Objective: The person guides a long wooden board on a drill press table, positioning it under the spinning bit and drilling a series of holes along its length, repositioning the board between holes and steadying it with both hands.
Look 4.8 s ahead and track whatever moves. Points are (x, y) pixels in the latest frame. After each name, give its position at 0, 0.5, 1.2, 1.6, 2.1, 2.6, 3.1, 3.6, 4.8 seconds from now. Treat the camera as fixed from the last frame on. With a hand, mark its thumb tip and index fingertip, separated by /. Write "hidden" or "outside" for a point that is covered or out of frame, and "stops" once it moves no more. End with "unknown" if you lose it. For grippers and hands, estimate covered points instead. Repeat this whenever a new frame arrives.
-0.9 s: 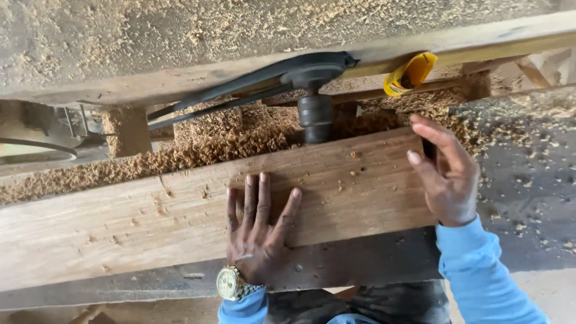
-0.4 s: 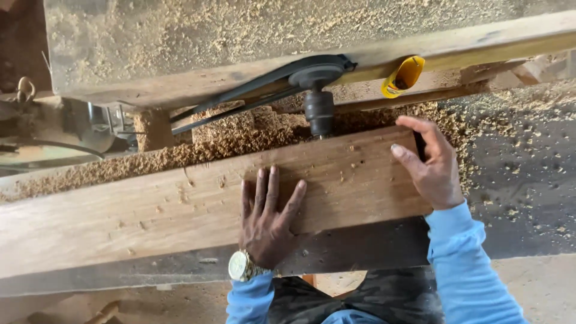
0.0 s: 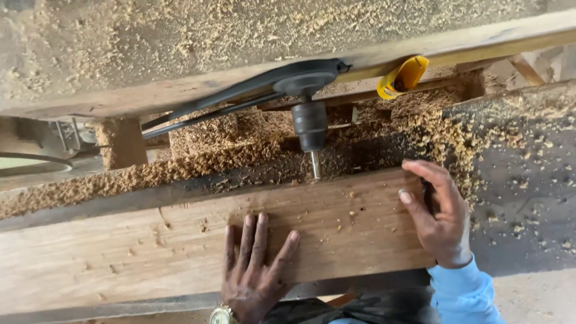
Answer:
long wooden board: (220, 245) (217, 240) (225, 252) (221, 255) (220, 246) (224, 235) (223, 232) (223, 228) (230, 244)
left hand: (298, 276)/(293, 230) (307, 263)/(294, 224) (302, 286)/(294, 248) (292, 288)/(292, 261) (296, 273)/(296, 248) (316, 275)/(302, 232) (305, 251)/(302, 223) (302, 245)/(303, 218) (320, 277)/(310, 235)
right hand: (401, 192)/(411, 164) (408, 167)/(413, 139) (394, 214)/(401, 190) (391, 219)/(400, 195) (392, 210)/(399, 186) (393, 192)/(399, 173) (398, 181)/(402, 169) (399, 166)/(402, 159) (400, 197)/(413, 162)

